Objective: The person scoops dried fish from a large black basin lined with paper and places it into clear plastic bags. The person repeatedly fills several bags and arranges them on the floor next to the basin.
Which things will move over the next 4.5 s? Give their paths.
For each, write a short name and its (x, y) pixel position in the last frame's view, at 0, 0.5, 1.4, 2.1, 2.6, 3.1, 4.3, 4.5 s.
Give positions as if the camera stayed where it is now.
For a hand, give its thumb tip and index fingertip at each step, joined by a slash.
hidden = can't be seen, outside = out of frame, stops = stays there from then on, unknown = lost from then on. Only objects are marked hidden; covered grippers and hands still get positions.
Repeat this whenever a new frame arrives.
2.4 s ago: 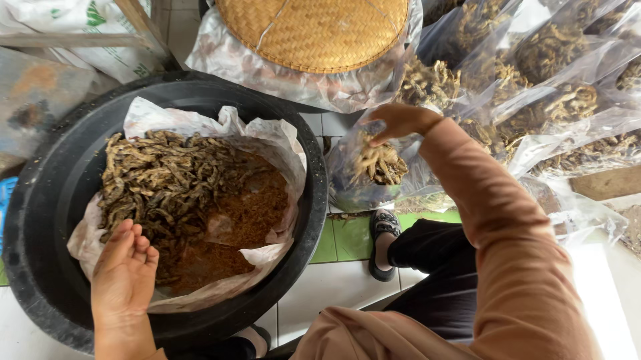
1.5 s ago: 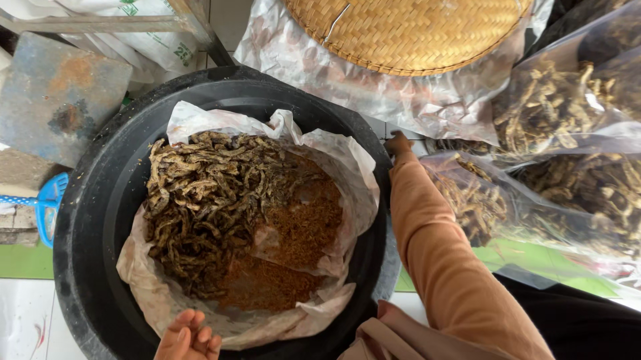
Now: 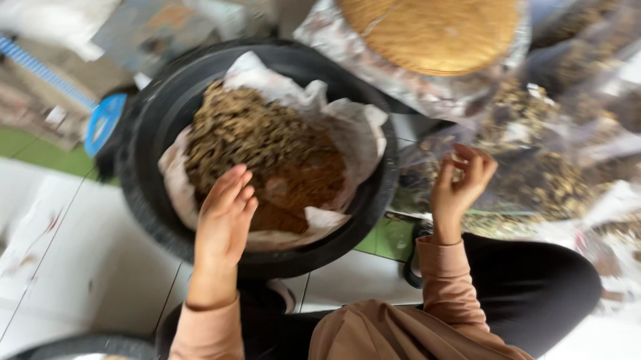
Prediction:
handful of dried fish: hidden hidden (233, 125) (256, 139) (302, 131) (572, 157) hidden hidden
left hand: (234, 188)/(237, 173) (137, 194)/(141, 186) (161, 191)/(166, 186) (171, 188)/(174, 183) (191, 184)/(198, 173) (212, 171)/(213, 165) (156, 185)/(159, 181) (162, 185)/(164, 179)
right hand: (449, 156)/(455, 149) (238, 151)/(266, 131) (223, 144)/(255, 123) (248, 141)/(268, 131) (307, 130)/(305, 124) (589, 170)/(570, 151) (235, 182)/(223, 145) (243, 179)/(224, 155)

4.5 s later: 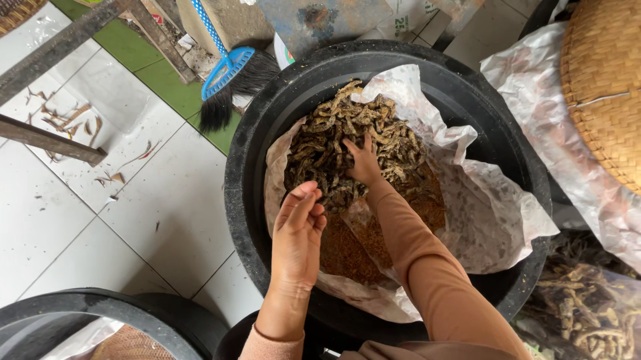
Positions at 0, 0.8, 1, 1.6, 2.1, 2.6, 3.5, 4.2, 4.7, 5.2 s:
handful of dried fish: hidden (367, 168) (378, 178) outside outside hidden hidden hidden hidden hidden
left hand: (311, 194)/(313, 186) (326, 205)/(327, 192) (329, 207)/(331, 193) (343, 179)/(343, 166) (338, 177)/(341, 170) (289, 200)/(289, 191) (278, 218)/(281, 210) (310, 221)/(315, 211) (282, 208)/(284, 198) (266, 193)/(269, 181)
right hand: (349, 173)/(343, 138) (363, 184)/(366, 151) (376, 188)/(388, 157) outside outside outside (296, 179)/(284, 150) (299, 193)/(288, 165) (303, 192)/(293, 165) (328, 200)/(325, 172)

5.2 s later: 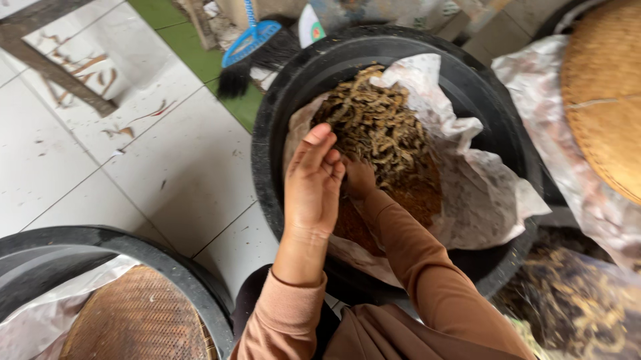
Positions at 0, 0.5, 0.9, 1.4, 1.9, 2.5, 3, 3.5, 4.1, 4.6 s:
clear plastic bag of dried fish: (566, 298) (566, 298) (566, 298) (566, 298) (576, 297) (567, 280) outside (574, 285) (566, 300) (566, 300)
handful of dried fish: (351, 160) (575, 235) outside (594, 314) hidden hidden hidden hidden hidden hidden
left hand: (322, 138)/(325, 129) (360, 136)/(359, 130) (367, 132)/(367, 128) (387, 154)/(387, 145) outside/(579, 302) (578, 251)/(544, 247) outside (623, 244)/(579, 259) (540, 199)/(502, 202) (264, 186)/(276, 195)
right hand: (340, 179)/(340, 152) (545, 250)/(579, 214) outside outside outside/(634, 337) outside outside outside outside (370, 203)/(364, 163)

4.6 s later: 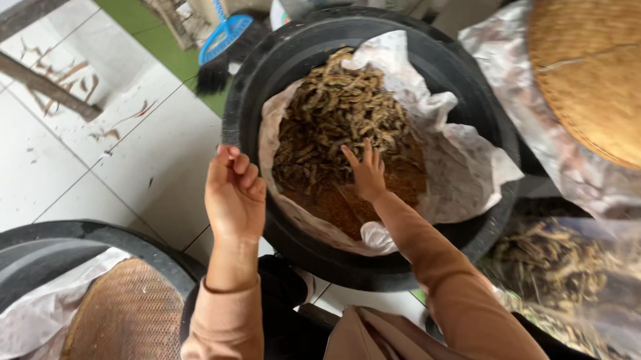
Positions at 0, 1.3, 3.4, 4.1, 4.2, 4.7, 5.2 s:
handful of dried fish: hidden hidden hidden hidden hidden (350, 159) (382, 152)
left hand: (222, 153)/(234, 160) (252, 142)/(264, 150) (255, 142)/(265, 150) (262, 154)/(277, 161) (267, 153)/(281, 160) (282, 143)/(294, 151) (300, 130)/(305, 137)
right hand: (351, 181)/(340, 140) (336, 169)/(318, 151) (486, 154)/(497, 146) (368, 122)/(380, 123) (356, 131)/(369, 129) (340, 168)/(365, 144) (381, 162)/(393, 149)

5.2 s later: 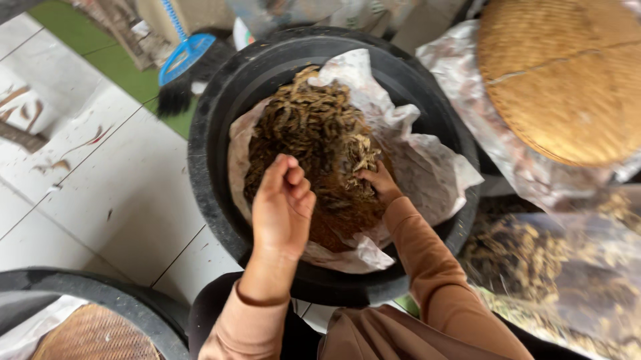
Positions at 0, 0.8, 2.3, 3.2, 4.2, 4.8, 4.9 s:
handful of dried fish: (359, 162) outside hidden hidden hidden hidden hidden
handful of dried fish: hidden hidden hidden (336, 125) (317, 134) (433, 161) (506, 174)
left hand: (281, 160)/(288, 167) (268, 135)/(273, 148) (257, 155)/(262, 166) (201, 225)/(211, 229) (228, 212)/(241, 220) (257, 175)/(263, 182) (261, 162)/(266, 172)
right hand: (359, 172)/(368, 157) outside (620, 226)/(635, 222) (326, 133)/(342, 129) (310, 153)/(340, 139) (424, 170)/(434, 134) (497, 186)/(516, 143)

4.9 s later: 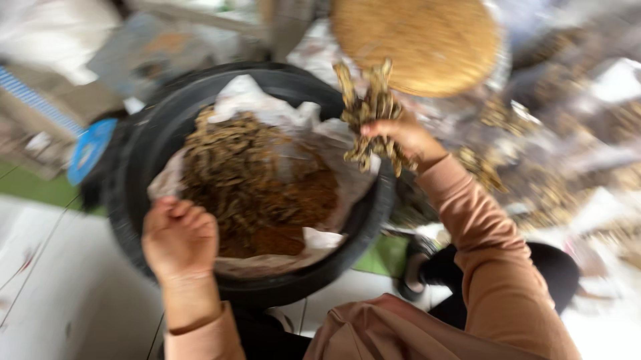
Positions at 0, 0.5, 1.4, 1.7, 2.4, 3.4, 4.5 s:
handful of dried fish: (373, 118) (537, 139) hidden hidden hidden hidden hidden
handful of dried fish: hidden hidden hidden hidden hidden (258, 208) (480, 100)
left hand: (160, 202)/(167, 208) (164, 191)/(171, 199) (160, 201)/(167, 208) (161, 199)/(165, 208) (118, 245)/(131, 243) (134, 229)/(147, 231) (164, 211)/(172, 219)
right hand: (367, 130)/(370, 92) (513, 161)/(539, 117) (446, 177)/(441, 153) (464, 135)/(466, 126) (308, 182)/(279, 173) (286, 220)/(248, 217) (462, 128)/(472, 108)

